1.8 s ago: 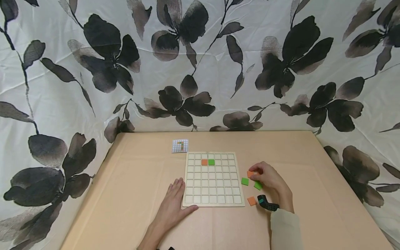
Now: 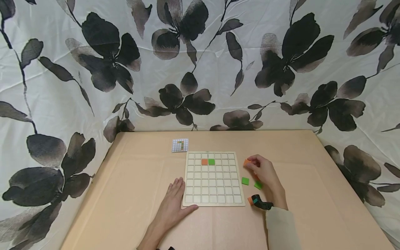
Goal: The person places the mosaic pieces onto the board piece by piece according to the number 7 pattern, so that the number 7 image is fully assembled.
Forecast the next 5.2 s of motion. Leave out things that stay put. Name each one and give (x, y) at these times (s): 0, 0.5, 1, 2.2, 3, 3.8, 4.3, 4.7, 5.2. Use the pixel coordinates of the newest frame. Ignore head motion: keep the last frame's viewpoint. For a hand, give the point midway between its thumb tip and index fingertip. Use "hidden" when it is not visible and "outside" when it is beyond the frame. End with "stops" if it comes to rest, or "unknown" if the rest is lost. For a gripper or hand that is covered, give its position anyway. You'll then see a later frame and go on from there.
orange square mosaic tile: (247, 163) (243, 163) (240, 162) (225, 161) (220, 161) stops
right hand: (247, 163) (243, 163) (240, 162) (224, 160) (220, 161) stops

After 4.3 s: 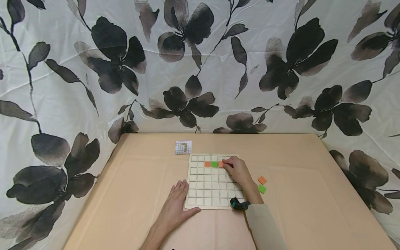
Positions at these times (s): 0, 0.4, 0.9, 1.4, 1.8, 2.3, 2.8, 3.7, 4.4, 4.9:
right hand: (221, 164) (221, 164) (221, 164) (221, 164) (221, 163) (221, 163) (222, 163) (223, 167) (228, 169) (233, 170)

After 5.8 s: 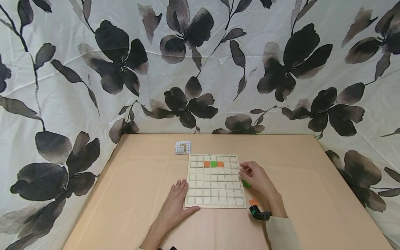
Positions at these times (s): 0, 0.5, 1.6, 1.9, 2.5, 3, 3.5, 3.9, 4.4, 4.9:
green square mosaic tile: (247, 184) (247, 184) (247, 182) (247, 181) (247, 178) (247, 175) (246, 174) (244, 173) (241, 172) (237, 170)
right hand: (240, 170) (242, 175) (245, 184) (245, 183) (246, 181) (245, 176) (245, 175) (243, 174) (241, 173) (238, 171)

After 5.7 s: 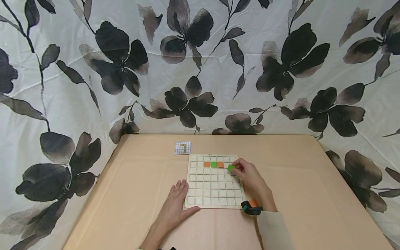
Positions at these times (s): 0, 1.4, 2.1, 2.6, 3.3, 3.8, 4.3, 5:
green square mosaic tile: (231, 168) (223, 171) stops
right hand: (231, 169) (223, 170) stops

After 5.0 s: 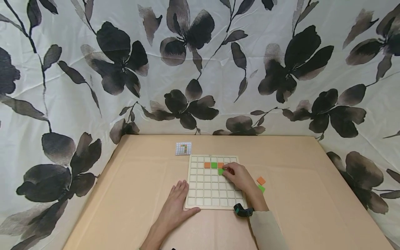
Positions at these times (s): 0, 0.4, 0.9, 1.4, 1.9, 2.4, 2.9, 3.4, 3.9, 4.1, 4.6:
right hand: (221, 171) (223, 169) (225, 170) (228, 170) (231, 171) (236, 172) (240, 172) (246, 171) (252, 170) (254, 170) (257, 173)

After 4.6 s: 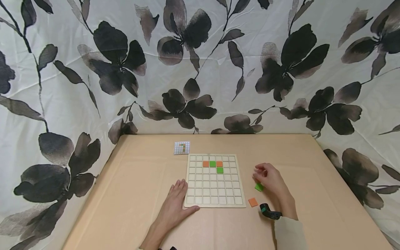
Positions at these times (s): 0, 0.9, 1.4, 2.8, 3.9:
orange square mosaic tile: (260, 178) (260, 178) (260, 176) (260, 173) (256, 167)

